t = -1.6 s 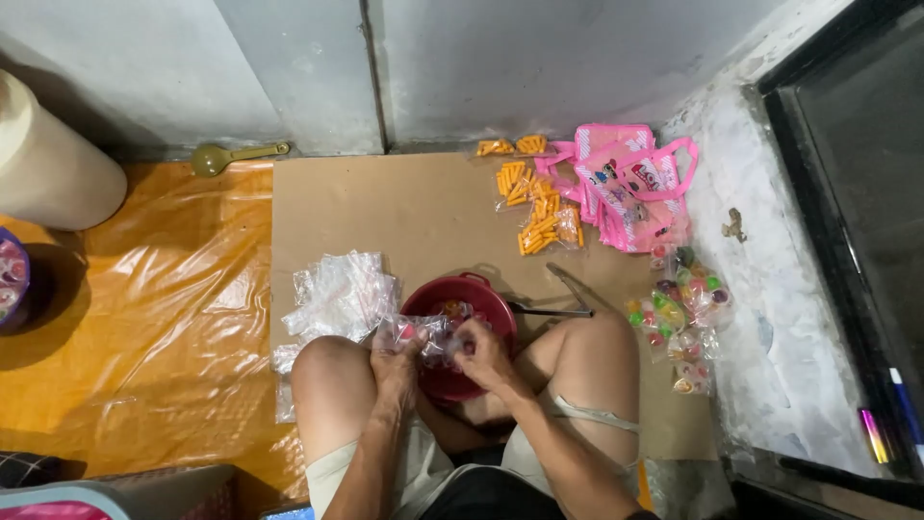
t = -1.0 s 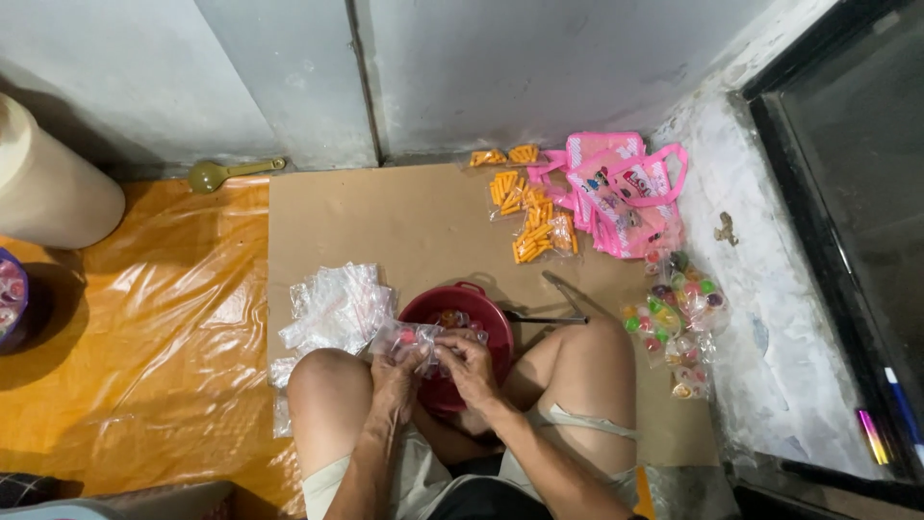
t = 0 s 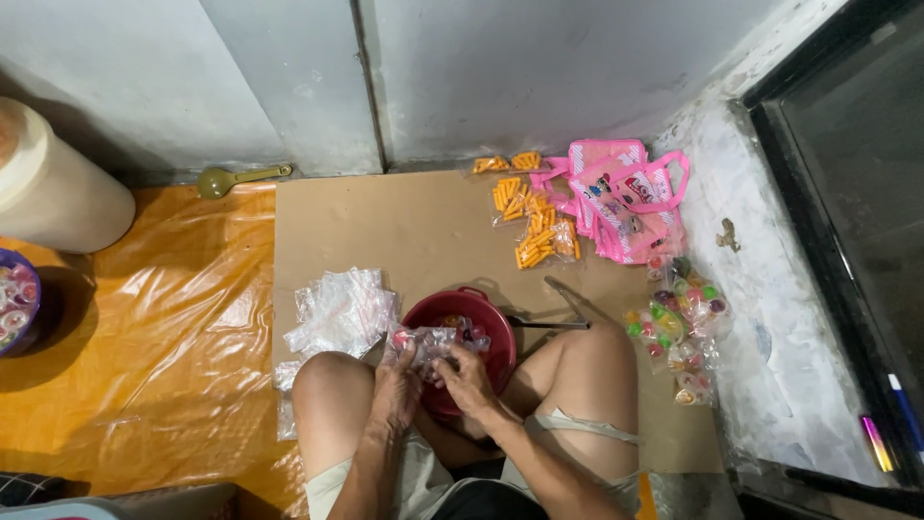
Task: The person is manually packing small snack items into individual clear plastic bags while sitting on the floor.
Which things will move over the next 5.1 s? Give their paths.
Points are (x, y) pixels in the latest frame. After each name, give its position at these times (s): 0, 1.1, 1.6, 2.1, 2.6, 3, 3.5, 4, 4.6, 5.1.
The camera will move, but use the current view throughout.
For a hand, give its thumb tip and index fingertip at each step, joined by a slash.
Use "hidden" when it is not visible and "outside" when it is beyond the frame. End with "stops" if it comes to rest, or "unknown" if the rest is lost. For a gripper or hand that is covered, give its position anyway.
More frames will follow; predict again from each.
clear plastic zip bag: (419, 347) (415, 350) (413, 349) (415, 349) (414, 349) (408, 347) (411, 348) (414, 345) (417, 345) (443, 352)
small clear jelly cup: hidden hidden (466, 341) (442, 353) hidden hidden hidden hidden hidden hidden
small pink jelly cup: hidden hidden hidden hidden hidden hidden (459, 342) (440, 351) (433, 350) hidden
left hand: (415, 341)/(416, 328) (435, 354)/(406, 334) (428, 343)/(403, 332) (440, 346)/(408, 326) (432, 341)/(408, 332) (422, 336)/(398, 331) (430, 339)/(405, 332) (440, 342)/(409, 331) (428, 338)/(412, 331) (425, 341)/(421, 334)
right hand: (433, 361)/(429, 352) (466, 383)/(464, 381) (456, 354)/(466, 342) (442, 353)/(445, 349) (454, 339)/(448, 329) (442, 393)/(449, 387) (449, 343)/(466, 335) (442, 350)/(442, 343) (440, 354)/(438, 345) (467, 333)/(471, 324)

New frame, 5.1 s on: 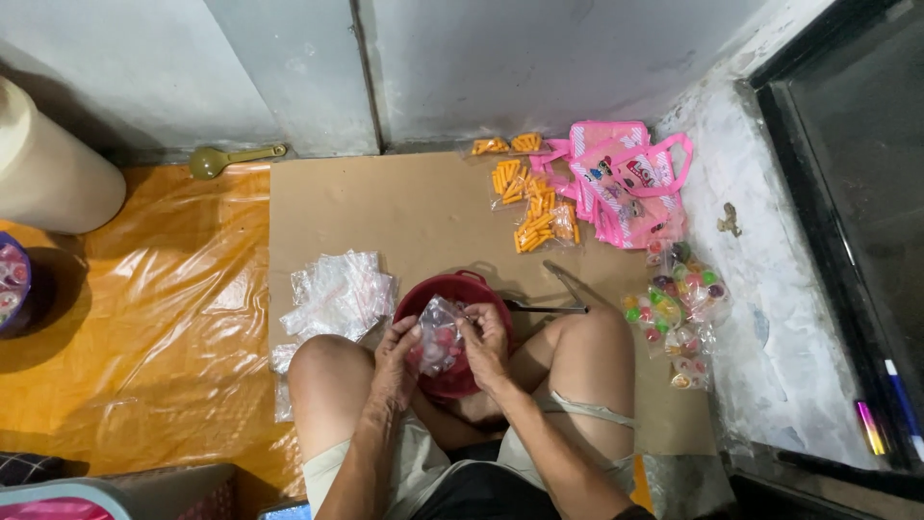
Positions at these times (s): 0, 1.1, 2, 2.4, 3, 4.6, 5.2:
clear plastic zip bag: (437, 337) (439, 351) (437, 353) (434, 352) (448, 353) (683, 354) (683, 354)
clear plastic zip bag: hidden hidden hidden hidden hidden (337, 277) (439, 341)
left hand: (419, 325)/(414, 318) (437, 330)/(436, 332) (435, 333)/(433, 335) (432, 339)/(417, 327) (420, 338)/(411, 332) (354, 297)/(342, 290) (437, 373)/(424, 355)
right hand: (461, 318)/(466, 308) (449, 326)/(460, 315) (445, 331)/(458, 317) (442, 337)/(452, 322) (460, 337)/(472, 327) (681, 430)/(691, 422) (455, 349)/(455, 347)

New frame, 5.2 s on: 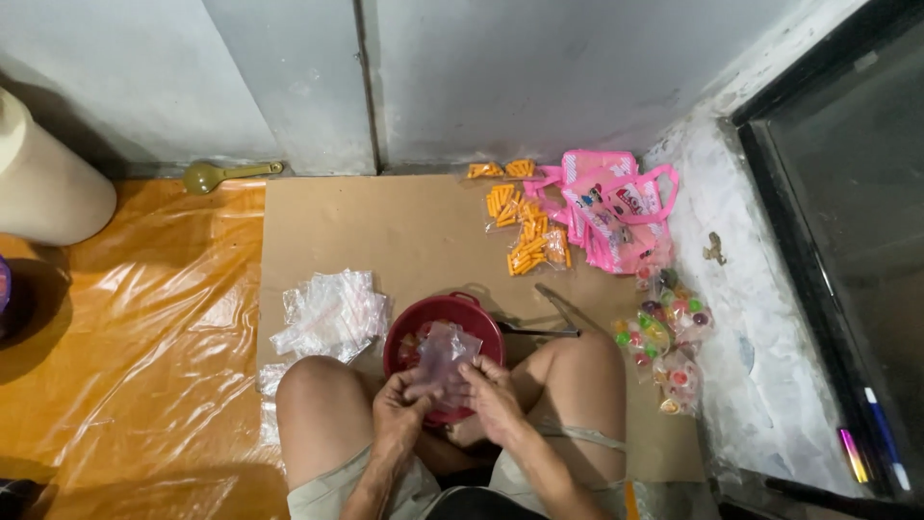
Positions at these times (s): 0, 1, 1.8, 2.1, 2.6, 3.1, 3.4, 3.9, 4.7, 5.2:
clear plastic zip bag: (442, 361) (384, 347) (398, 351) (400, 352) (402, 347) (403, 344) (408, 344) (408, 352) stops
small pale jelly cup: hidden hidden hidden hidden hidden hidden (457, 343) (433, 357) hidden hidden
left hand: (439, 394)/(426, 375) (392, 337)/(384, 352) (420, 344)/(405, 344) (441, 351)/(417, 334) (404, 337)/(391, 335) (419, 341)/(398, 331) (423, 340)/(399, 330) (428, 350)/(404, 334) (408, 349)/(409, 336) (418, 346)/(409, 337)
right hand: (458, 369)/(457, 367) (452, 364)/(450, 350) (427, 363)/(430, 346) (426, 358)/(425, 348) (436, 350)/(431, 345) (412, 384)/(414, 383) (452, 343)/(463, 326) (429, 366)/(431, 349) (429, 367)/(425, 364) (425, 375)/(413, 363)

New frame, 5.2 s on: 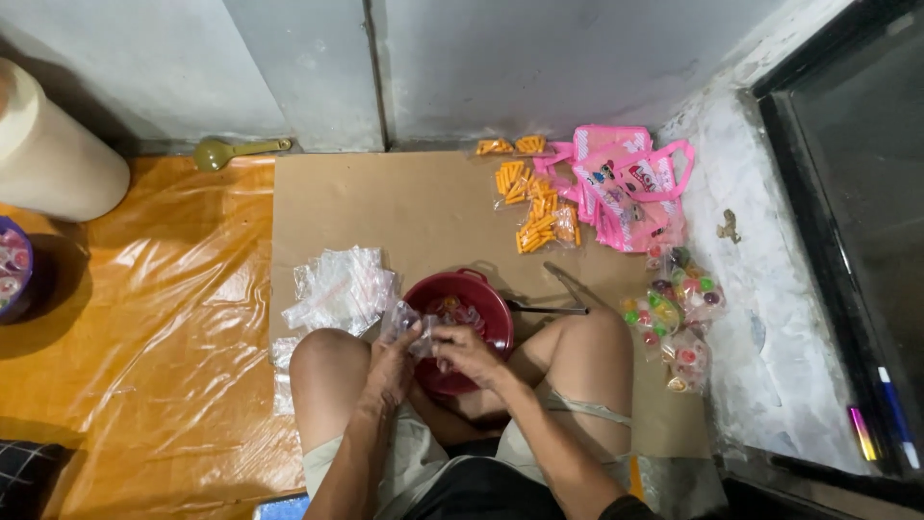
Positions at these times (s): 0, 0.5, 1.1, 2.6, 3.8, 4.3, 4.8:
small clear jelly cup: hidden hidden hidden hidden (444, 367) (450, 329) (439, 324)
left hand: (423, 319)/(415, 311) (406, 309)/(405, 309) (414, 317)/(404, 313) (431, 319)/(409, 316) (433, 319)/(410, 314) (426, 319)/(406, 314) (438, 322)/(411, 311)
right hand: (431, 347)/(418, 336) (460, 372)/(458, 367) (446, 374)/(448, 359) (439, 370)/(436, 344) (436, 376)/(434, 363) (447, 336)/(449, 315) (438, 332)/(445, 316)

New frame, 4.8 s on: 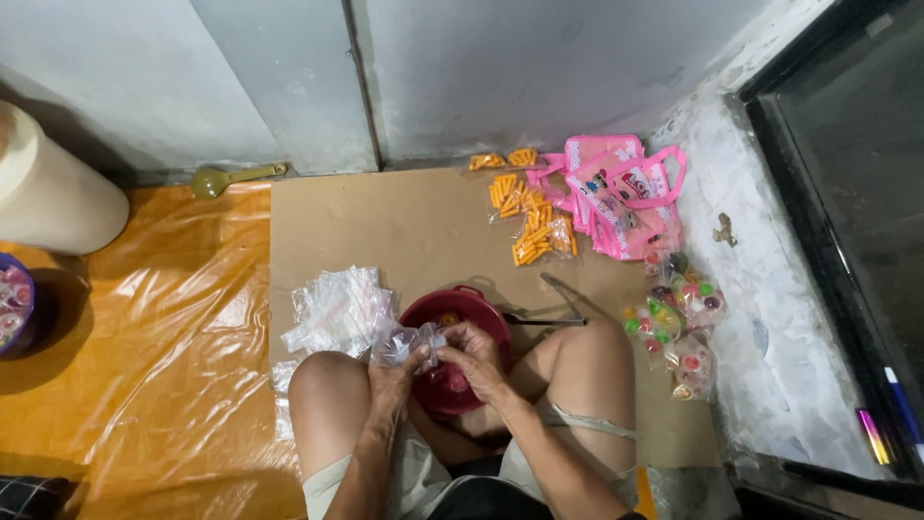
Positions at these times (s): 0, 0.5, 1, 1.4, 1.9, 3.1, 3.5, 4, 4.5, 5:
clear plastic zip bag: (409, 345) (408, 347) (408, 346) (407, 349) (407, 344) (408, 343) (410, 343) (420, 342) (445, 353) (443, 360)
left hand: (433, 341)/(406, 330) (434, 339)/(408, 328) (427, 336)/(411, 327) (424, 336)/(408, 327) (426, 347)/(398, 330) (435, 340)/(408, 328) (427, 336)/(408, 329) (423, 333)/(413, 329) (434, 346)/(420, 342) (425, 339)/(430, 348)
right hand: (435, 351)/(442, 333) (433, 350)/(436, 338) (433, 345)/(432, 337) (434, 351)/(421, 344) (437, 396)/(449, 392) (430, 349)/(428, 337) (434, 351)/(427, 345) (441, 346)/(436, 345) (455, 335)/(461, 327) (456, 337)/(465, 327)

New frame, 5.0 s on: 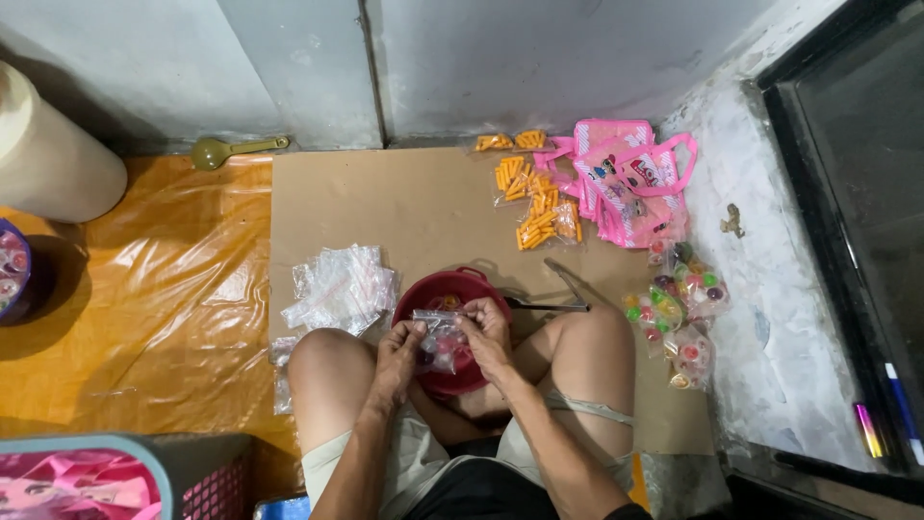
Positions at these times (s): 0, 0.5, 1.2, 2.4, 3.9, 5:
clear plastic zip bag: (442, 341) (440, 343) (438, 344) (434, 342) (431, 359) (672, 241)
left hand: (424, 319)/(428, 328) (426, 323)/(431, 331) (428, 326)/(432, 336) (429, 333)/(431, 339) (423, 334)/(425, 343) (379, 321)/(374, 320)
right hand: (456, 318)/(465, 308) (445, 321)/(458, 310) (448, 320)/(460, 310) (446, 331)/(457, 318) (454, 334)/(458, 341) (677, 456)/(687, 468)

